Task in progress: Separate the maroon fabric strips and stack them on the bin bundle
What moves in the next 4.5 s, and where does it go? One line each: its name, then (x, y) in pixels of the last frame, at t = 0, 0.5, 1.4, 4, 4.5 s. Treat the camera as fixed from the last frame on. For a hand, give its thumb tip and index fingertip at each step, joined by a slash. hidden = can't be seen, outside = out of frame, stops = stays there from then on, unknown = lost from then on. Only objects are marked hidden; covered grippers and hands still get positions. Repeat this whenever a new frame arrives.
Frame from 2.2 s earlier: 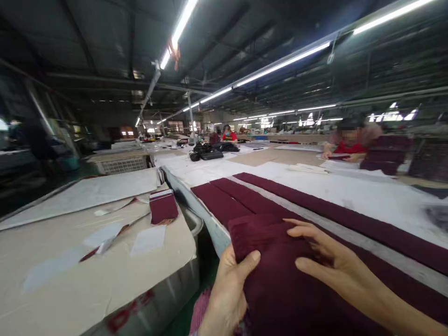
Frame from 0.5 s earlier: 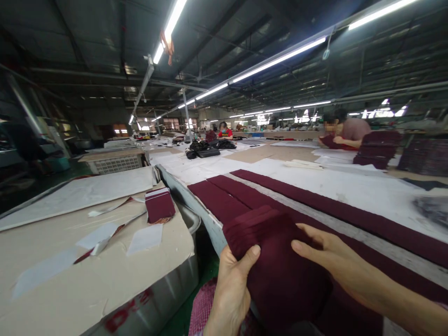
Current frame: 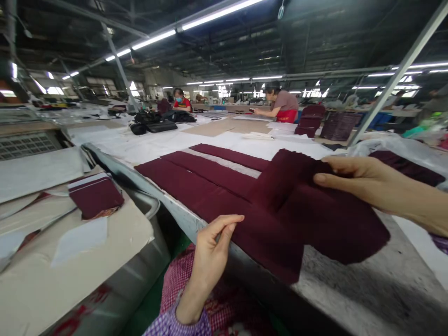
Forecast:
stack of maroon fabric pieces: (322, 205) (309, 248) (300, 256) (301, 243) (298, 252)
left hand: (235, 219)/(244, 217) (233, 219)/(242, 218) (246, 213)/(256, 212) (283, 247)/(289, 232) (282, 236)/(290, 232)
right hand: (314, 181)/(314, 186) (288, 225)/(294, 227) (277, 222)/(292, 232) (320, 216)/(311, 224) (273, 239)/(263, 212)

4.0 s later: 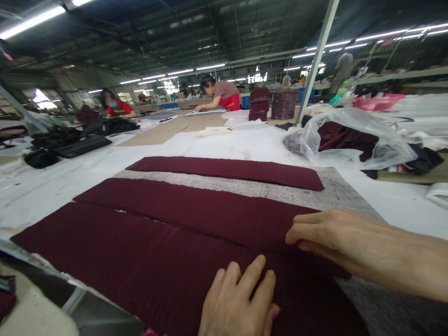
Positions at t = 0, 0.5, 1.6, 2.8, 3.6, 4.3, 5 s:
stack of maroon fabric pieces: (290, 294) (293, 335) outside outside outside outside outside
left hand: (269, 303)/(271, 272) (263, 303)/(272, 281) outside outside outside outside outside
right hand: (302, 240)/(295, 255) (251, 329)/(231, 255) outside/(211, 307) outside/(220, 323) (254, 334)/(235, 316) (277, 298)/(249, 250) (277, 290)/(295, 279)

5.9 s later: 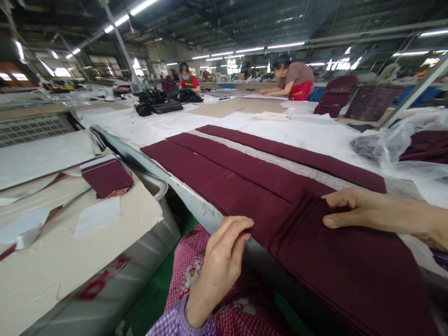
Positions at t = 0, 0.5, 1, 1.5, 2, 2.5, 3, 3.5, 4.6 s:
stack of maroon fabric pieces: (346, 263) (326, 256) (324, 257) (328, 261) stops
left hand: (246, 234)/(256, 226) (242, 231)/(255, 223) (243, 232)/(257, 225) (257, 235)/(274, 229) (300, 256)/(304, 253) (294, 253)/(308, 252) (296, 252)/(307, 251) (297, 252)/(310, 248) (301, 255)/(311, 250)
right hand: (326, 231)/(323, 233) (305, 226)/(327, 224) (311, 225)/(330, 222) (313, 227)/(331, 222) (315, 227)/(315, 219) (313, 219)/(311, 213) (306, 221)/(303, 219) (325, 228)/(327, 223) (301, 226)/(296, 218)

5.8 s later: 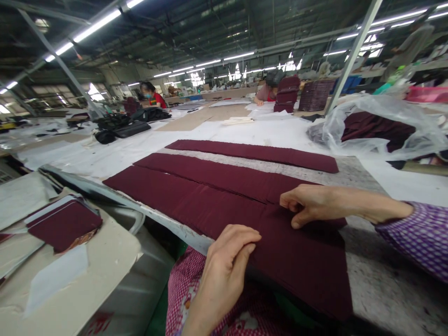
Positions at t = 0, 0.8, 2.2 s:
left hand: (252, 243)/(265, 240) (260, 262)/(273, 257) (267, 267)/(278, 263)
right hand: (294, 224)/(295, 213) (294, 227)/(295, 215) (288, 216)/(287, 220)

